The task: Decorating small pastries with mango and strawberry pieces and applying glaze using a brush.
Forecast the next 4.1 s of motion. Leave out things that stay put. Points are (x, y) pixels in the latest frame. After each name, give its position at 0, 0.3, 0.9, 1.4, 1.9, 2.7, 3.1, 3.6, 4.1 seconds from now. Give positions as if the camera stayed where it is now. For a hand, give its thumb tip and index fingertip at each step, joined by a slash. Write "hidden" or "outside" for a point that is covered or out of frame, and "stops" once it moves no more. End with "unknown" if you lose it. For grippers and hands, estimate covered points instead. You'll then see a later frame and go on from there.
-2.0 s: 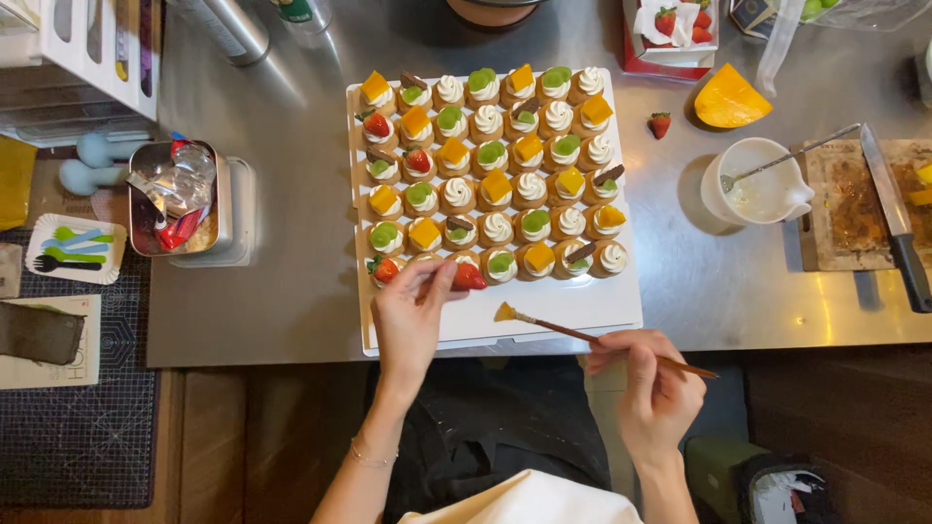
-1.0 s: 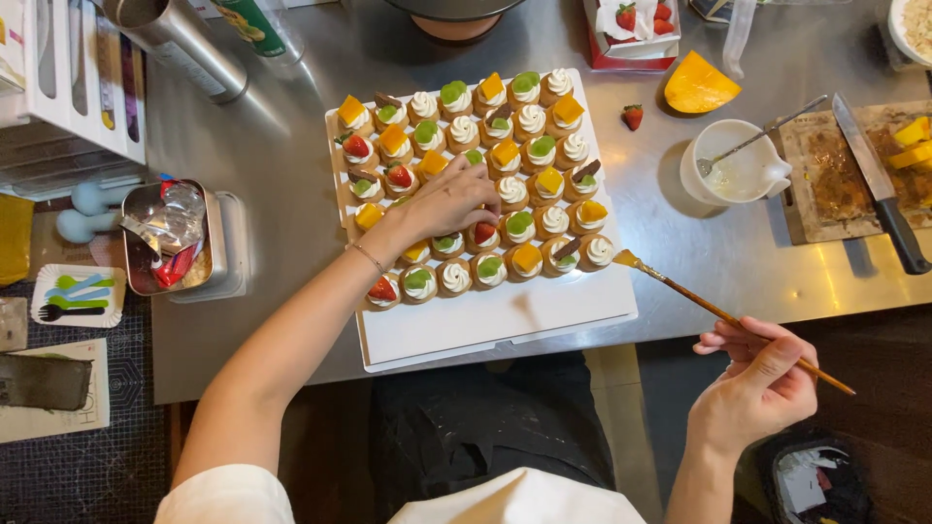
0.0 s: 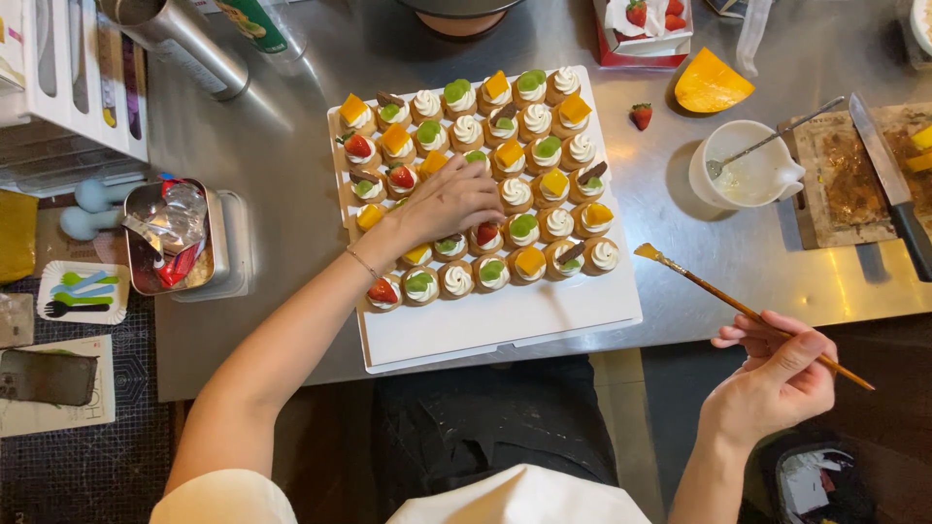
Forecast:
wooden-handled glazing brush: (751, 314) (819, 277) (791, 180) (868, 168) (786, 189) (782, 195) (780, 197) (790, 187) (784, 195)
white paper liner with three strawberries: (635, 17) (635, 17) (635, 17) (635, 17) outside outside outside (791, 90) (816, 65)
left hand: (500, 226)/(494, 215) (255, 64)/(349, 40) (457, 320)/(480, 273) (655, 8)/outside outside outside outside (816, 64)/(798, 45) outside
right hand: (812, 338)/(762, 328) (870, 298)/(831, 284) (809, 174)/(793, 182) (909, 162)/(874, 168) (809, 179)/(790, 176) (804, 186)/(779, 185) (802, 188)/(779, 187) (808, 177)/(786, 177) (803, 188)/(786, 189)

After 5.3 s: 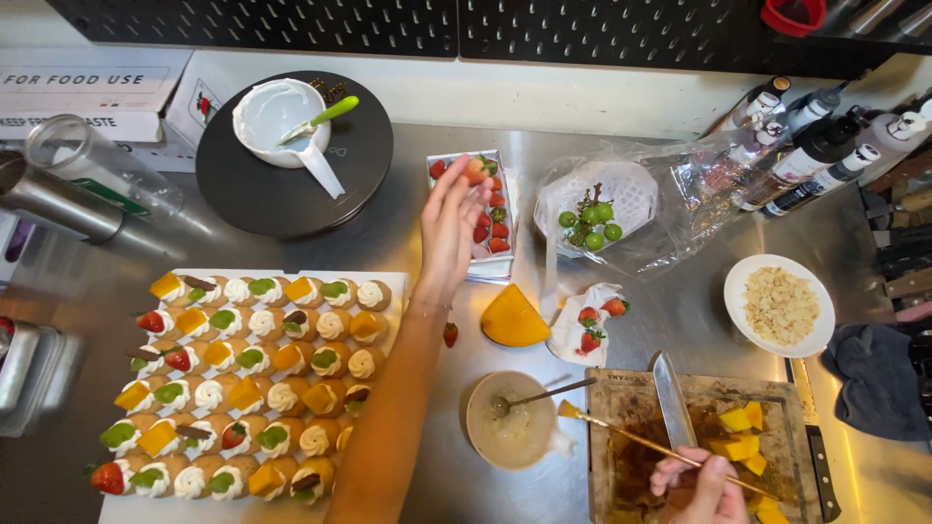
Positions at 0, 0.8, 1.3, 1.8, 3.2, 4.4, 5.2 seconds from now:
wooden-handled glazing brush: (664, 451) (564, 483) outside outside (265, 487) (487, 518) (567, 437)
whole red strawberry: (476, 170) (362, 436) (285, 461) (242, 461) (191, 327) (245, 283) (259, 292)
left hand: (458, 179)/(467, 159) (338, 466)/(338, 425) (231, 467)/(248, 449) (185, 465)/(203, 451) (159, 319)/(163, 318) (238, 263)/(231, 269) (447, 254)/(445, 243)
right hand: (711, 460)/(679, 454) outside/(595, 520) outside outside (263, 494)/(279, 478) outside (580, 437)/(577, 432)

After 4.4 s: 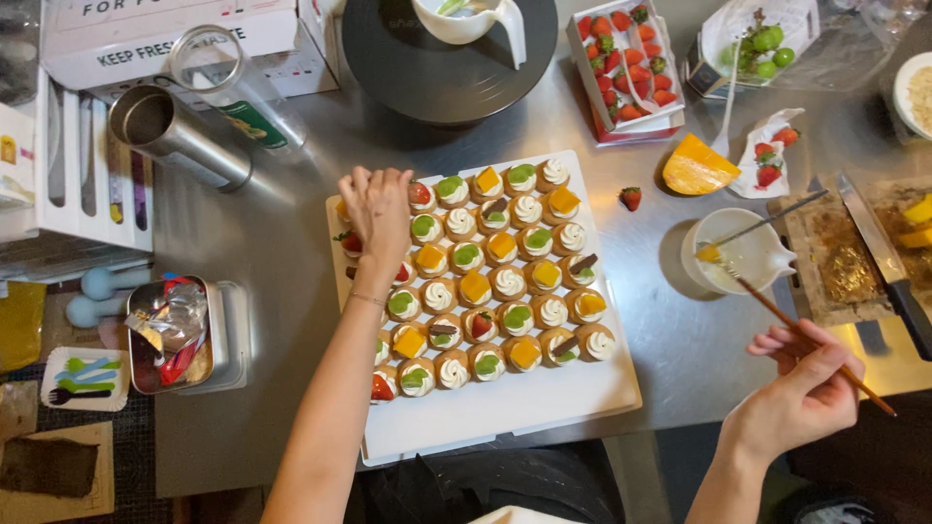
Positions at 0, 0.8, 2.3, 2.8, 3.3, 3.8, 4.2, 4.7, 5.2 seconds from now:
wooden-handled glazing brush: (794, 327) (782, 269) outside outside outside outside outside outside outside
whole red strawberry: (417, 192) (459, 191) stops
whole red strawberry: hidden hidden (803, 88) (910, 203) (872, 225) (888, 223) (927, 226) (915, 213) (880, 212)
left hand: (410, 171)/(399, 181) (647, 111)/(643, 99) (804, 109)/(790, 75) (897, 205)/(874, 185) (841, 215)/(833, 215) (865, 213)/(847, 212) (898, 217)/(888, 210) (883, 209)/(873, 202) (856, 207)/(844, 202)
right hand: (832, 348)/(790, 336) (799, 264)/(787, 264) outside outside outside outside outside outside outside

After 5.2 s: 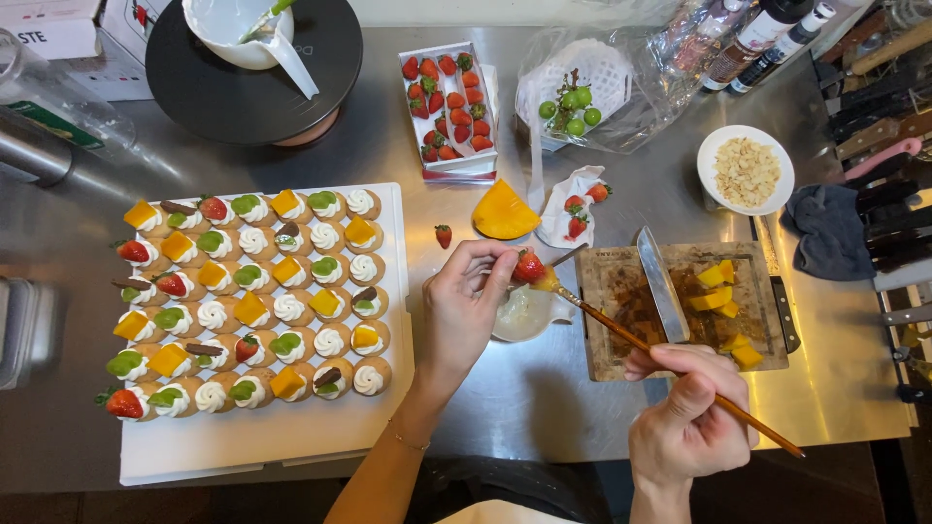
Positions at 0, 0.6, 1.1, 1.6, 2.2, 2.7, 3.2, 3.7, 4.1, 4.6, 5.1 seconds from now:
wooden-handled glazing brush: (663, 360) (666, 363) (572, 376) (495, 367) (503, 389) (506, 388) (576, 377) (544, 312) (577, 316) (600, 306) (695, 267)
whole red strawberry: (529, 268) (528, 273) (456, 273) (302, 223) (370, 200) (371, 199) (363, 192) stops
left hand: (513, 260)/(512, 255) (510, 269)/(512, 259) (437, 268)/(441, 262) (280, 215)/(280, 209) (372, 190)/(372, 187) (375, 193)/(374, 189) (362, 176)/(367, 174) (396, 103)/(399, 99) (459, 113)/(461, 108) (472, 128)/(455, 106) (528, 172)/(513, 140)
right hand: (702, 382)/(676, 347) (706, 393)/(678, 358) (592, 398)/(580, 359) (505, 398)/(509, 372) (515, 412)/(516, 401) (519, 403)/(522, 393) (594, 395)/(583, 386) (551, 310)/(547, 308) (601, 311)/(588, 311) (626, 301)/(609, 303) (770, 287)/(722, 289)

